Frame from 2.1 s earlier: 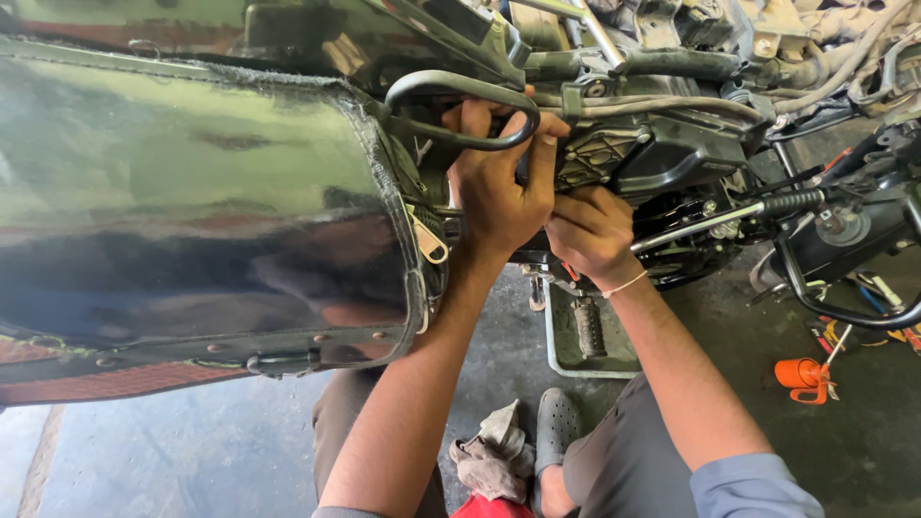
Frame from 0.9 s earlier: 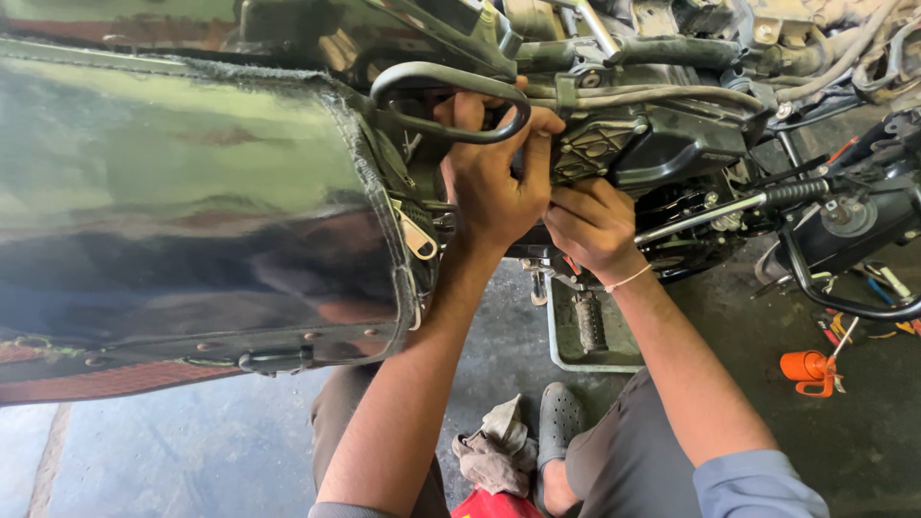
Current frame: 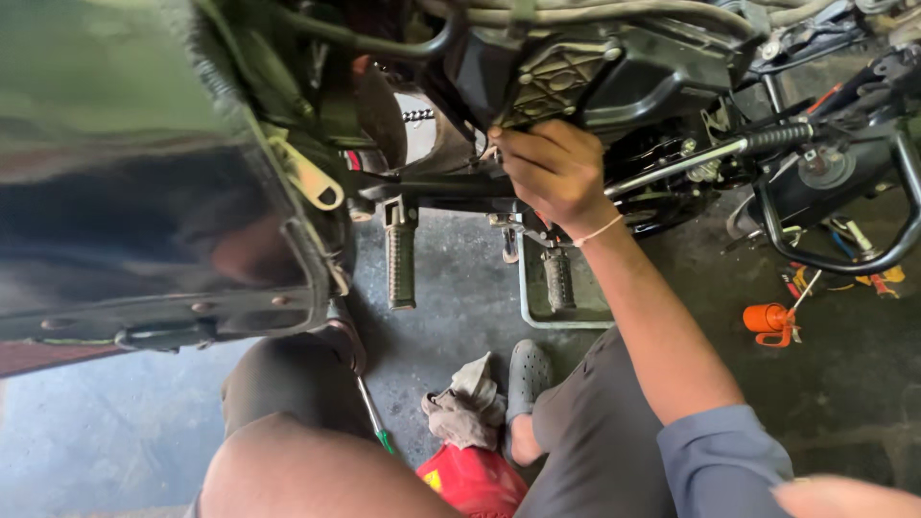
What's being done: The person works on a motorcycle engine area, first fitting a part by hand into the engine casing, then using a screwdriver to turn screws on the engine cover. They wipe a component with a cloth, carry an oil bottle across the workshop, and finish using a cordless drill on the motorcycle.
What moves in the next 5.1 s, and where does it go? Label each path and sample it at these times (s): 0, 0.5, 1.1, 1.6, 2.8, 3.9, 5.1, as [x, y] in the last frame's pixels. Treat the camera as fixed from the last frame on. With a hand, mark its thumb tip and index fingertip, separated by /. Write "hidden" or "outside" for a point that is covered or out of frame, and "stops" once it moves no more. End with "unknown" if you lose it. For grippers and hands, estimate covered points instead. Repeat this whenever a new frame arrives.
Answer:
left hand: [694, 403]/[742, 408] [523, 86]/[529, 74] [528, 91]/[522, 73] [526, 83]/[517, 70] [516, 106]/[525, 47] [522, 106]/[525, 48] [523, 80]/[522, 75]
right hand: [503, 152]/[510, 158] [499, 156]/[503, 152] [491, 147]/[509, 154] [496, 142]/[503, 148] [495, 142]/[507, 160] [491, 142]/[514, 161] [523, 129]/[543, 160]

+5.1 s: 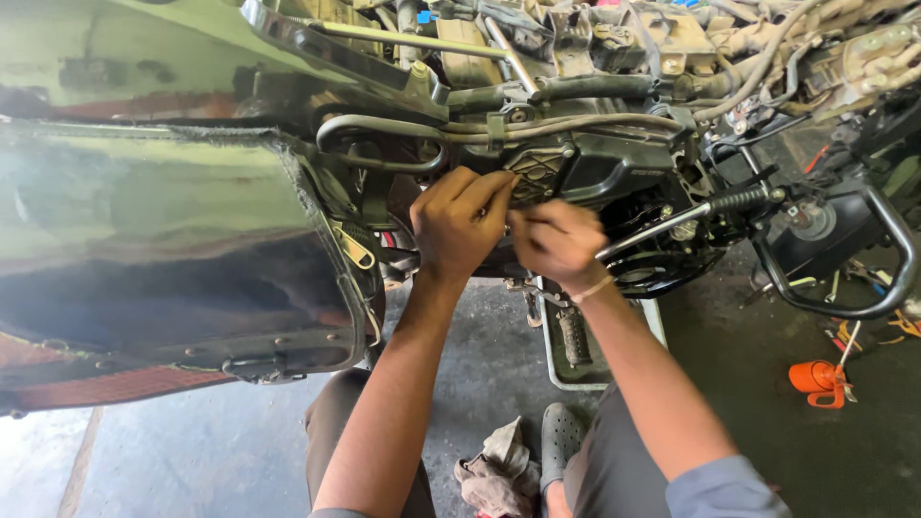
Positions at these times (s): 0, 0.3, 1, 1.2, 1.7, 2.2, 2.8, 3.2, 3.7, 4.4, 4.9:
green-handled screwdriver: [437, 499] [437, 499] [437, 499] [437, 499] [437, 499] [437, 499] [437, 499] [437, 499] [437, 499] [437, 499] [419, 465]
left hand: [509, 178]/[506, 175] [510, 179]/[507, 174] [508, 178]/[503, 177] [506, 185]/[508, 177] [503, 189]/[512, 178] [507, 183]/[507, 177] [514, 182]/[512, 176] [520, 194]/[504, 186] [519, 197]/[503, 191] [520, 252]/[515, 216] [504, 265]/[509, 230]
right hand: [517, 212]/[535, 234] [584, 164]/[598, 186] [566, 152]/[579, 179] [567, 152]/[581, 180] [550, 196]/[557, 223] [550, 197]/[559, 219] [531, 240]/[539, 255] [536, 229]/[535, 232] [535, 236]/[538, 242] [451, 438]/[453, 425] [398, 503]/[414, 486]

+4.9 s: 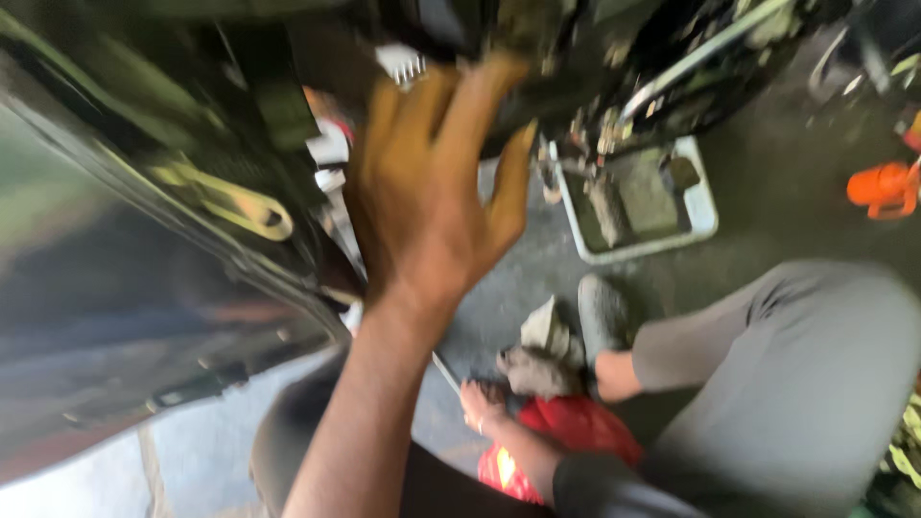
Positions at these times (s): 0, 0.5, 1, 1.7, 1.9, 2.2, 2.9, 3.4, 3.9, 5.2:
green-handled screwdriver: [459, 390] [511, 319] [629, 194] [609, 199] [604, 189] [599, 193] [606, 182] [586, 173] [590, 175] [540, 190]
left hand: [519, 137]/[520, 72] [507, 113]/[499, 79] [587, 111]/[590, 122] [568, 100]/[560, 90] [577, 113]/[579, 90] [575, 115]/[569, 98] [571, 87]/[567, 93] [565, 87]/[561, 87] [568, 72]/[569, 71] [505, 80]/[521, 65]
right hand: [447, 406]/[458, 386] [498, 307]/[502, 295] [626, 246]/[633, 210] [597, 253]/[610, 222] [607, 234]/[596, 224] [595, 265]/[610, 225] [644, 212]/[624, 200] [600, 201]/[593, 175] [595, 183]/[575, 179] [540, 244]/[534, 192]

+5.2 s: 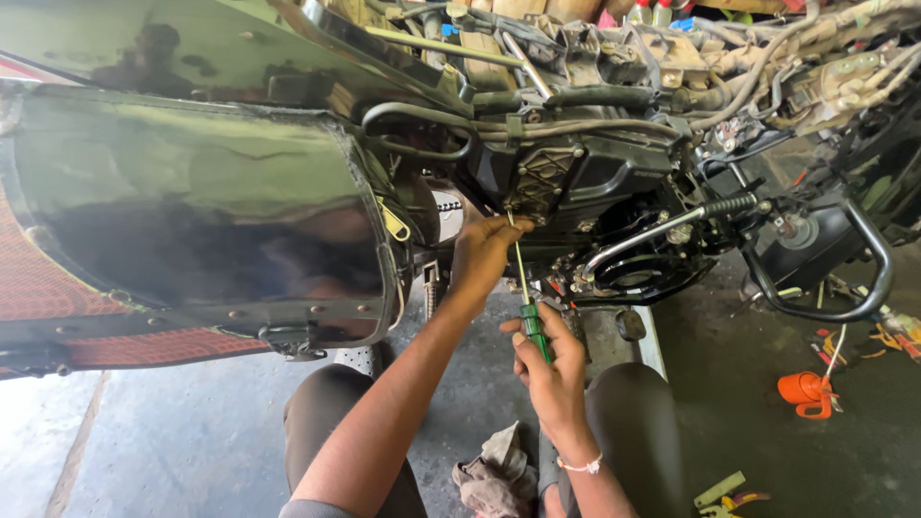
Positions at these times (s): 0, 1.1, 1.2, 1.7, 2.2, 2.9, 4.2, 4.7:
green-handled screwdriver: [525, 295] [523, 296] [527, 295] [518, 294] [569, 287] [592, 276] [583, 280] [582, 279]
left hand: [516, 229]/[527, 223] [522, 219]/[527, 225] [522, 217]/[527, 222] [517, 216]/[524, 224] [560, 210]/[569, 214] [576, 221]/[589, 236] stops
right hand: [518, 339]/[521, 303] [519, 328]/[528, 299] [519, 320]/[525, 302] [523, 306]/[522, 299] [564, 327]/[569, 297] [597, 297]/[604, 279] [602, 313]/[612, 274] [560, 318]/[572, 344]

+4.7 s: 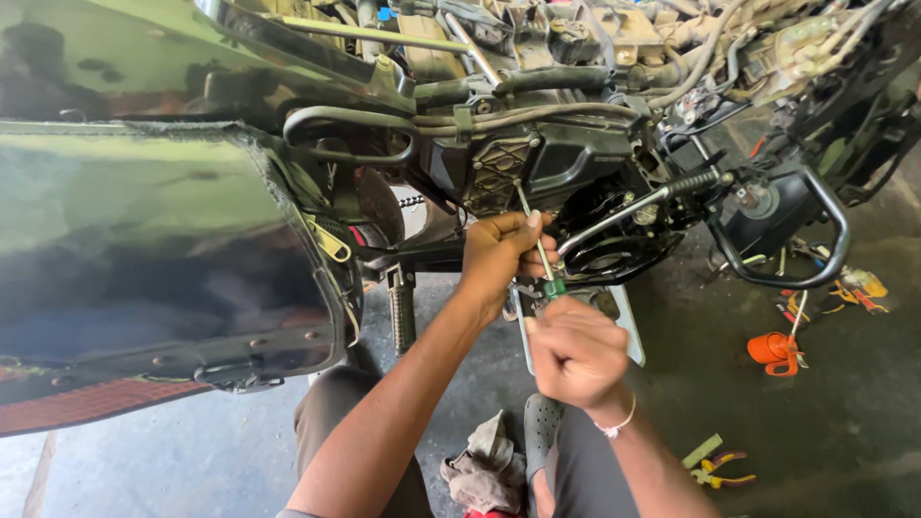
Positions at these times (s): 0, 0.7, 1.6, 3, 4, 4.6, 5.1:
green-handled screwdriver: [548, 272] [553, 276] [512, 264] [502, 266] [488, 273] [505, 268] [516, 262]
left hand: [537, 213]/[549, 224] [513, 201]/[527, 198] [486, 201]/[494, 176] [499, 214]/[502, 181] [486, 220]/[497, 226] [493, 208]/[506, 212] [492, 199]/[509, 201]
right hand: [527, 317]/[541, 344] [580, 333]/[605, 364] [473, 350]/[502, 368] [459, 355]/[489, 373] [471, 318]/[490, 294] [494, 332]/[493, 328] [541, 322]/[563, 300]

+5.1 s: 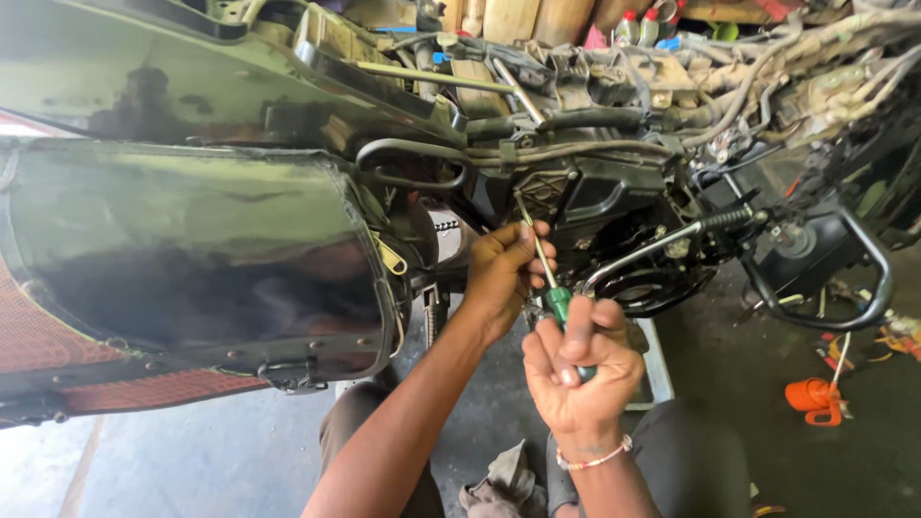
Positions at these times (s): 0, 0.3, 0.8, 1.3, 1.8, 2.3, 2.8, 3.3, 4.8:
green-handled screwdriver: [553, 288] [545, 288] [533, 299] [556, 301] [607, 282] [613, 281] [601, 284] [608, 281] [604, 272]
left hand: [530, 227]/[545, 229] [524, 231]/[536, 235] [518, 240]/[534, 243] [541, 237]/[556, 242] [580, 219]/[590, 209] [594, 242]/[607, 217] [591, 254]/[597, 245] [602, 295]/[612, 247] [600, 255]/[618, 244]
right hand: [578, 346]/[601, 326] [519, 356]/[527, 337] [499, 374]/[516, 397] [541, 391]/[557, 411] [634, 350]/[644, 364] [635, 330]/[635, 345] [601, 345]/[598, 359] [613, 348]/[626, 347] [583, 323]/[604, 352]

